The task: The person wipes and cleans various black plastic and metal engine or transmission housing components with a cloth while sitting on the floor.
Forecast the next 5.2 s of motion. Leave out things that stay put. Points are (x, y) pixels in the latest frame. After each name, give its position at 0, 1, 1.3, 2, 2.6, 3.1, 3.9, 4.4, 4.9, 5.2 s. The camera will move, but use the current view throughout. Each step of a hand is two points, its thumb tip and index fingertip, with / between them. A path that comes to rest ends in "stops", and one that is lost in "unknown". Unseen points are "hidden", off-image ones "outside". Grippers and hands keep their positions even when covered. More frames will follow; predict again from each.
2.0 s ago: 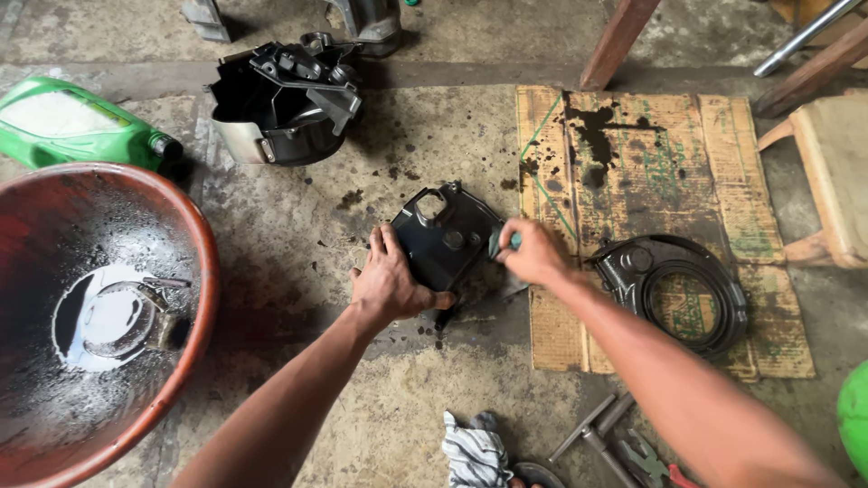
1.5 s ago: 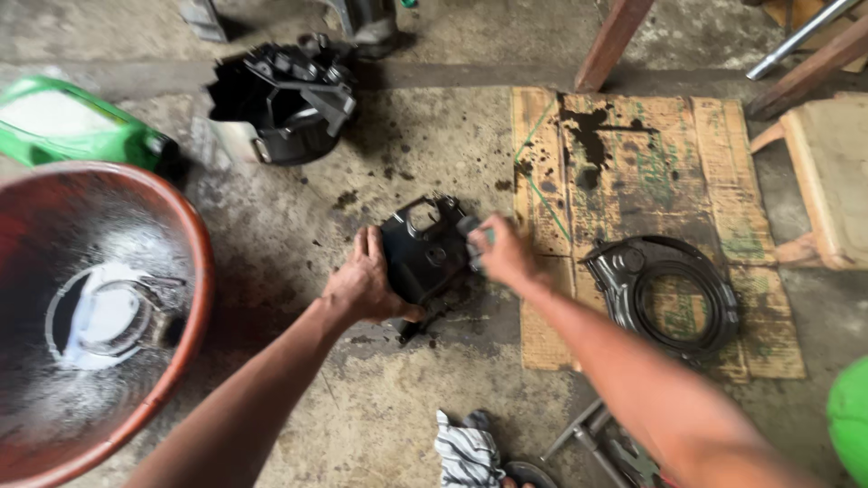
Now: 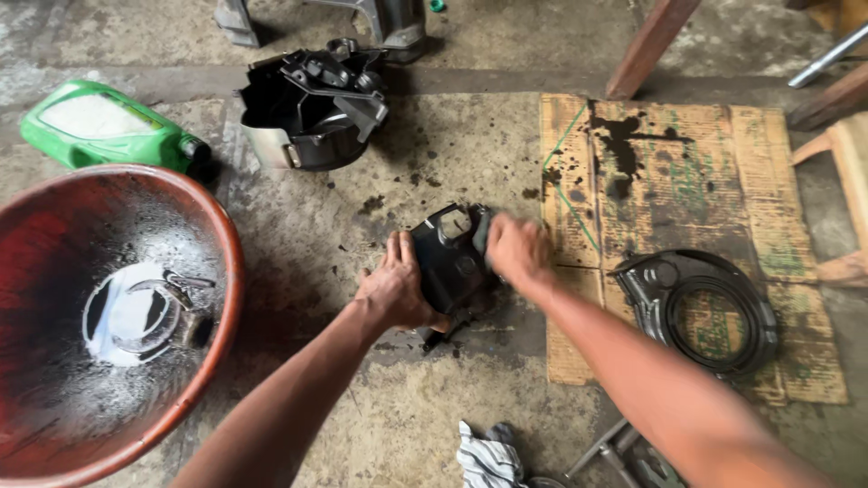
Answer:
black plastic engine shroud with holes: (452, 260) (459, 267) (462, 266) (465, 268) (468, 268) (408, 329) (415, 318) (412, 319) (407, 315) (415, 311)
dirty green cloth: (483, 233) (504, 247) (517, 261) (523, 269) (531, 280) (538, 229) (447, 256) (458, 283) (433, 319) (447, 320)
left hand: (449, 332)/(401, 230) (450, 338)/(403, 234) (449, 336)/(402, 231) (449, 336)/(408, 228) (449, 336)/(412, 225) (440, 313)/(468, 216) (423, 344)/(416, 237) (447, 316)/(421, 233) (411, 304)/(424, 232) (400, 303)/(422, 234)
right hand: (488, 226)/(491, 237) (508, 258)/(500, 236) (549, 271)/(518, 268) (556, 266)/(529, 267) (553, 289)/(527, 276) (537, 218)/(518, 195) (442, 242)/(450, 247) (440, 283)/(441, 266) (417, 348)/(413, 319) (438, 356)/(423, 337)

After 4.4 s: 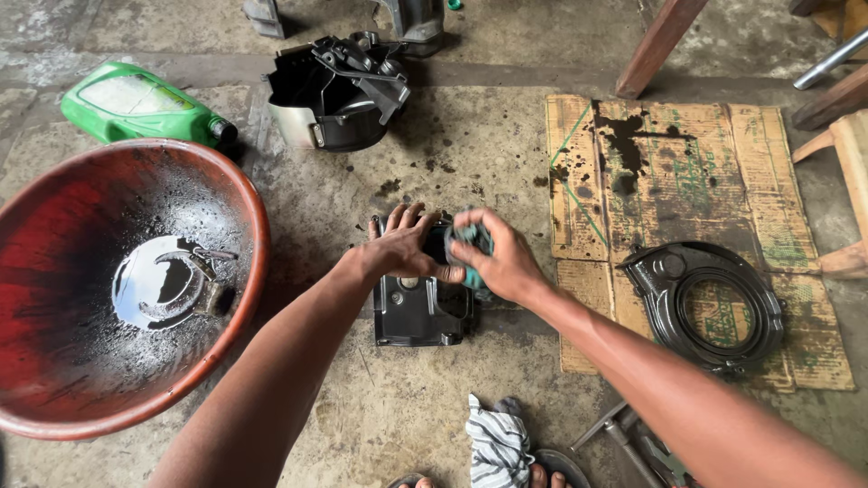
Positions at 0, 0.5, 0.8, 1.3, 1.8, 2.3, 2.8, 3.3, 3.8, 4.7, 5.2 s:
black plastic engine shroud with holes: (423, 293) (418, 290) (426, 286) (432, 283) (431, 281) (430, 281) (435, 280) (439, 270) (440, 249) (440, 241) (445, 246)
dirty green cloth: (469, 258) (444, 291) (456, 296) (502, 298) (472, 295) (461, 288) (464, 306) (478, 292) (474, 288) (484, 288) (482, 289)
left hand: (457, 288)/(433, 213) (423, 279)/(436, 211) (412, 277)/(435, 213) (417, 270)/(428, 210) (418, 273)/(428, 211) (422, 275)/(429, 212) (418, 271)/(427, 209) (426, 263)/(426, 203) (430, 260)/(422, 202) stops
right hand: (452, 256)/(453, 241) (428, 318)/(425, 291) (447, 330)/(432, 311) (507, 298)/(496, 297) (489, 328)/(456, 305) (446, 318)/(439, 298) (446, 341)/(441, 327) (489, 315)/(484, 311) (424, 330)/(420, 328) (408, 296)/(399, 275) (407, 291)/(396, 279)

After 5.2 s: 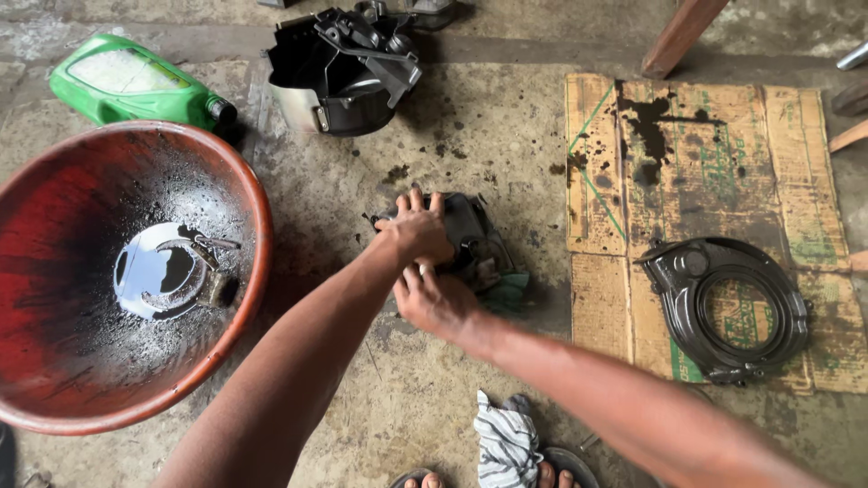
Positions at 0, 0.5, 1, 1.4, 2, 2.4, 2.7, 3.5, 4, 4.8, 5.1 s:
black plastic engine shroud with holes: (458, 236) (455, 273) (463, 267) (467, 262) (464, 263) (464, 263) (459, 264) (466, 258) (466, 260) (463, 263) (457, 261)
dirty green cloth: (495, 282) (492, 250) (525, 259) (508, 246) (484, 226) (534, 260) (486, 221) (523, 254) (530, 258) (517, 252) (511, 257)
right hand: (418, 281)/(406, 270) (480, 225)/(464, 216) (524, 214)/(503, 209) (492, 227)/(491, 225) (491, 222)/(479, 207) (527, 216)/(504, 217) (494, 232)/(483, 210) (467, 182)/(477, 186) (473, 182)/(480, 192) (524, 274)/(516, 265) (496, 300)/(499, 291)

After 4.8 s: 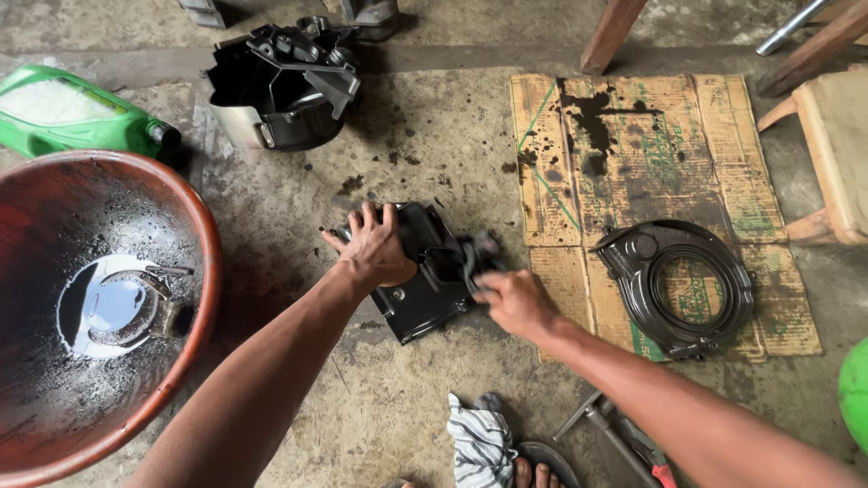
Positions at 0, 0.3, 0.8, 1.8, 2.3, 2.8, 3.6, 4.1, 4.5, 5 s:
black plastic engine shroud with holes: (420, 277) (415, 275) (417, 279) (419, 269) (420, 260) (419, 256) (410, 246) (430, 255) (440, 233) (447, 230)
dirty green cloth: (476, 260) (470, 265) (488, 265) (485, 256) (477, 254) (485, 236) (506, 233) (534, 227) (496, 240) (503, 229)
left hand: (400, 268)/(386, 202) (398, 271)/(388, 200) (399, 268)/(390, 201) (404, 261)/(382, 197) (408, 257)/(381, 191) (405, 254)/(375, 192) (501, 206)/(501, 181) (425, 251)/(429, 257) (420, 215)/(439, 208) (423, 212)/(440, 203)
right hand: (485, 281)/(476, 272) (459, 309)/(462, 300) (507, 292)/(492, 297) (465, 278)/(476, 275) (460, 276)/(473, 269) (482, 237)/(487, 236) (501, 168)/(506, 175) (546, 181)/(549, 186) (487, 191)/(471, 178) (504, 181)/(485, 170)

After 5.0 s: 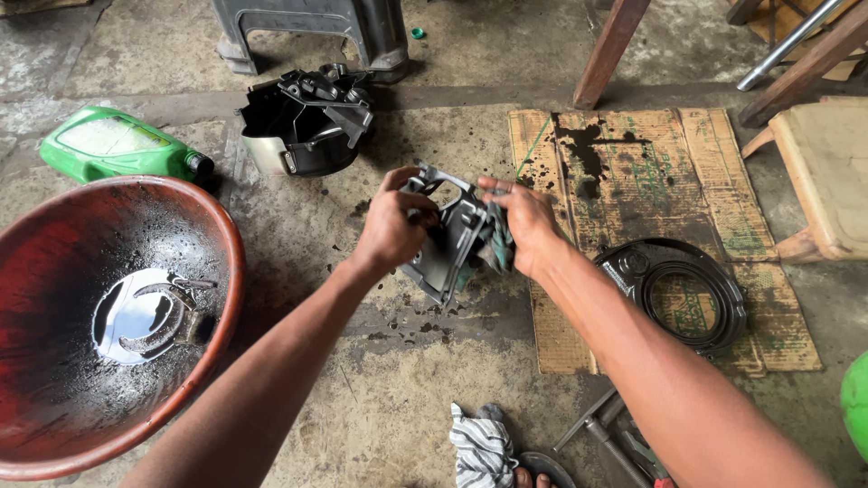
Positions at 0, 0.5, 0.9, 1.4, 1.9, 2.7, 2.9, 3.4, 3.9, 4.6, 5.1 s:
black plastic engine shroud with holes: (443, 236) (411, 237) (416, 223) (434, 236) (441, 239) (461, 255) (461, 250) (478, 261) (453, 236) (465, 253) (469, 249)
dirty green cloth: (496, 239) (435, 230) (389, 252) (456, 256) (456, 256) (445, 281) (450, 279) (451, 289) (451, 265) (454, 257) (449, 288)
left hand: (424, 225)/(439, 217) (382, 185)/(389, 198) (371, 206)/(381, 207) (395, 275)/(386, 293) (405, 280)/(394, 309) (424, 295)/(396, 306) (417, 295)/(392, 309) (416, 302)/(399, 307) (430, 287)/(397, 310) (435, 296)/(407, 297) (424, 296)/(405, 302)
right hand: (496, 195)/(479, 186) (441, 194)/(445, 182) (397, 261)/(402, 217) (466, 295)/(437, 271) (456, 295)/(440, 274) (446, 285)/(449, 277) (443, 299)/(448, 291) (438, 318)/(441, 292) (447, 287)/(453, 239) (473, 277)/(457, 261) (455, 307)/(446, 289)

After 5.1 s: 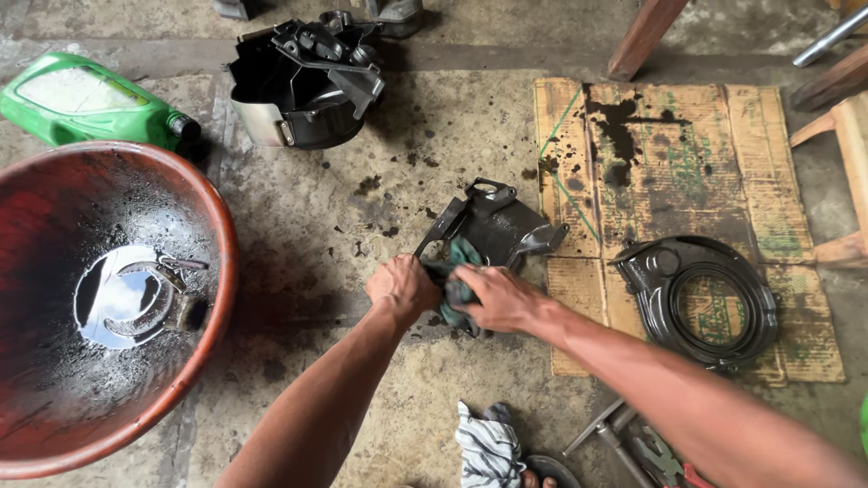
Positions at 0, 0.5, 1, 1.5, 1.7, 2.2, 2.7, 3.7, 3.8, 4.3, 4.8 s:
dirty green cloth: (460, 282) (471, 278) (473, 269) (482, 260) (472, 273) (478, 273) (485, 250) (487, 270) (477, 292) (478, 302) (481, 289)
right hand: (466, 304)/(456, 283) (487, 291)/(481, 249) (486, 282)/(494, 259) (516, 275)/(493, 242) (497, 283)/(488, 247) (506, 280)/(482, 254) (517, 263)/(490, 237) (497, 280)/(489, 272) (494, 299)/(480, 289) (510, 304)/(485, 289) (498, 294)/(486, 281)

